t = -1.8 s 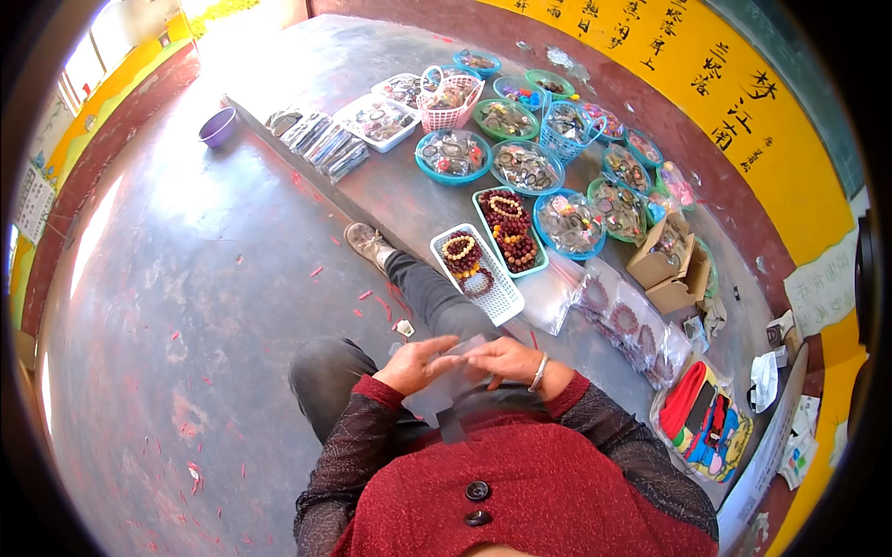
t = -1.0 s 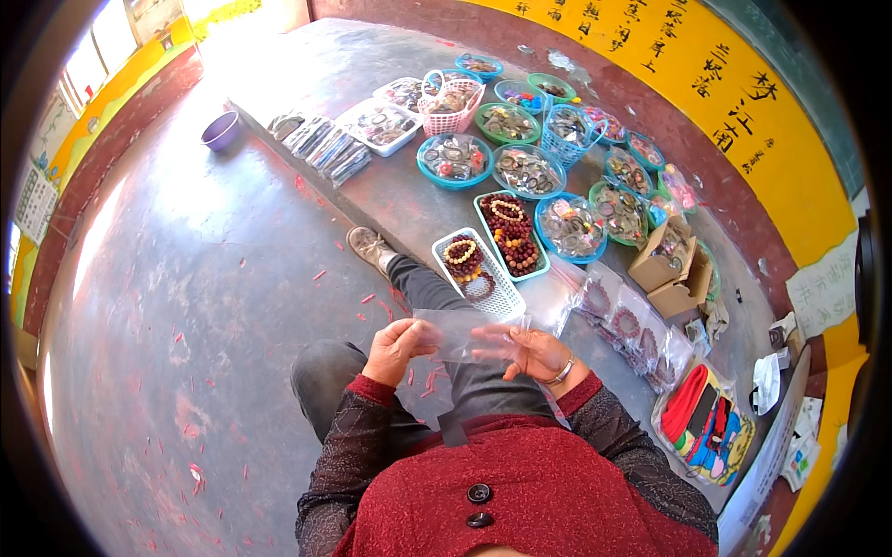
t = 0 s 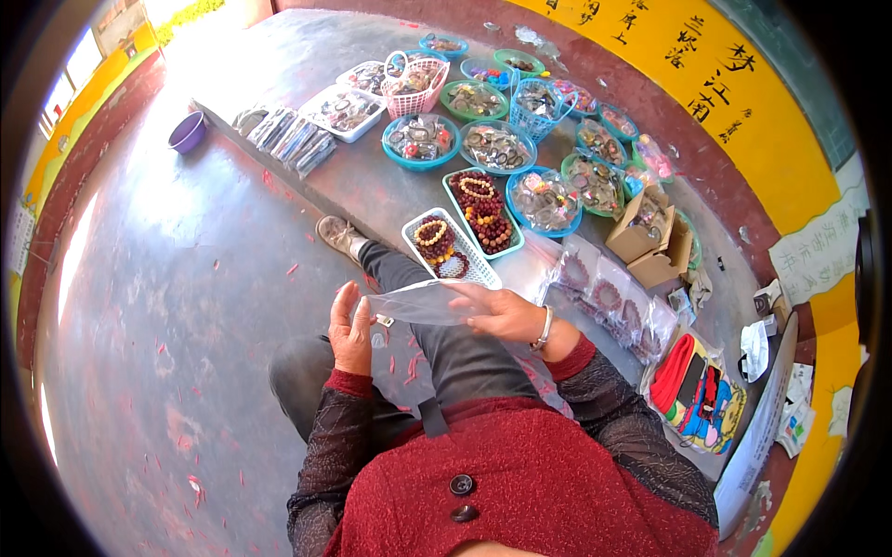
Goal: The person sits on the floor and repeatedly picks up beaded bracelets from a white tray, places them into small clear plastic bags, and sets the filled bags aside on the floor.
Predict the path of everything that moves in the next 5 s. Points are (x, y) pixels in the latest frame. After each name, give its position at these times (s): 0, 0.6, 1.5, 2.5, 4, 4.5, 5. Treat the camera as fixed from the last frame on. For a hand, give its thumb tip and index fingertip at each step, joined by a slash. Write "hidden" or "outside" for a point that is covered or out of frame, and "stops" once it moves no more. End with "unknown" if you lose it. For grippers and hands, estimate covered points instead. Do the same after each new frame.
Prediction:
small clear plastic bag: (429, 302) (412, 334) (407, 342) (416, 314) (420, 331) (421, 335) (412, 339)
cream beaded bracelet: (432, 231) (432, 231) (432, 231) hidden (467, 301) (407, 325) (402, 334)
left hand: (366, 303)/(357, 283) (395, 326)/(398, 305) (379, 314)/(379, 305) (395, 317)/(395, 310) (400, 323)/(399, 325) (404, 324)/(406, 321) (411, 327)/(412, 323)
right hand: (473, 321)/(447, 281) (417, 342)/(414, 331) (414, 350)/(403, 339) (433, 255)/(423, 241) (481, 299)/(472, 284) (435, 318)/(422, 306) (422, 329)/(420, 322)

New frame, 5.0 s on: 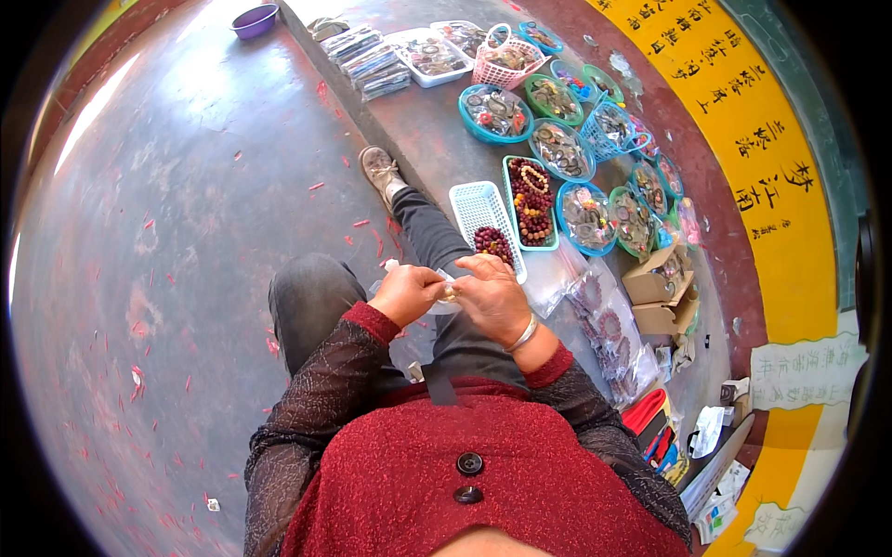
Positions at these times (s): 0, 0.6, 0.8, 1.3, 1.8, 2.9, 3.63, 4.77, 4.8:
small clear plastic bag: (438, 298) (435, 314) (447, 311) (438, 277) (466, 248) (454, 286) (537, 289) (621, 351) (621, 351)
cream beaded bracelet: (447, 290) (434, 301) (444, 325) (430, 313) (462, 288) (469, 326) (533, 305) (618, 356) (618, 356)
left hand: (443, 286)/(442, 283) (438, 281)/(442, 289) (431, 277)/(441, 286) (401, 231)/(420, 235) (438, 269)/(441, 269) (406, 233)/(424, 243) (425, 274)/(432, 277) (425, 286)/(427, 290) (425, 286)/(426, 290)
right hand: (459, 292)/(460, 284) (493, 310)/(477, 272) (472, 333)/(454, 295) (442, 318)/(429, 303) (479, 277)/(463, 265) (488, 295)/(468, 298) (557, 303)/(549, 297) (626, 366)/(627, 366) (627, 367)/(628, 366)

